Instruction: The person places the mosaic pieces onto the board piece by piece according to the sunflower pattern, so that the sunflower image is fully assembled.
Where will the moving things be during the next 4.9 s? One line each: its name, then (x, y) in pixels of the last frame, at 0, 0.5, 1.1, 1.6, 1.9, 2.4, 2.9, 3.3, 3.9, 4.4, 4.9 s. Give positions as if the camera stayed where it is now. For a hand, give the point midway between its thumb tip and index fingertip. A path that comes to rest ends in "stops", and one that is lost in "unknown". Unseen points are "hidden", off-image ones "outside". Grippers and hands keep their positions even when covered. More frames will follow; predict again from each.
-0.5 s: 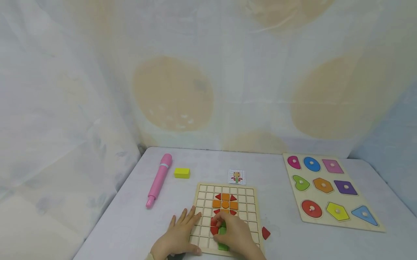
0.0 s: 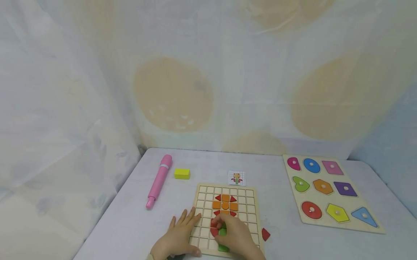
red quarter-circle mosaic piece: (266, 234) (266, 234) (265, 234) (266, 230) (265, 228) (265, 221) (261, 214) (254, 207) (233, 204) (222, 205) (214, 211)
right hand: (214, 232) (239, 215) (265, 231) (265, 228) (266, 227) (266, 221) (264, 217) (256, 208) (234, 204) (223, 206) (215, 211)

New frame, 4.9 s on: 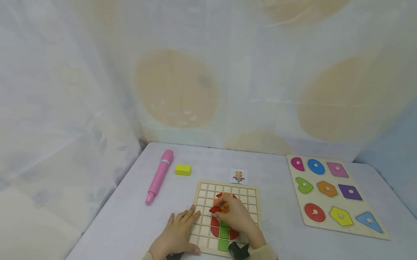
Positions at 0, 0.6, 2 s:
red quarter-circle mosaic piece: (214, 209) (207, 219) (206, 220)
right hand: (215, 210) (208, 220) (206, 221)

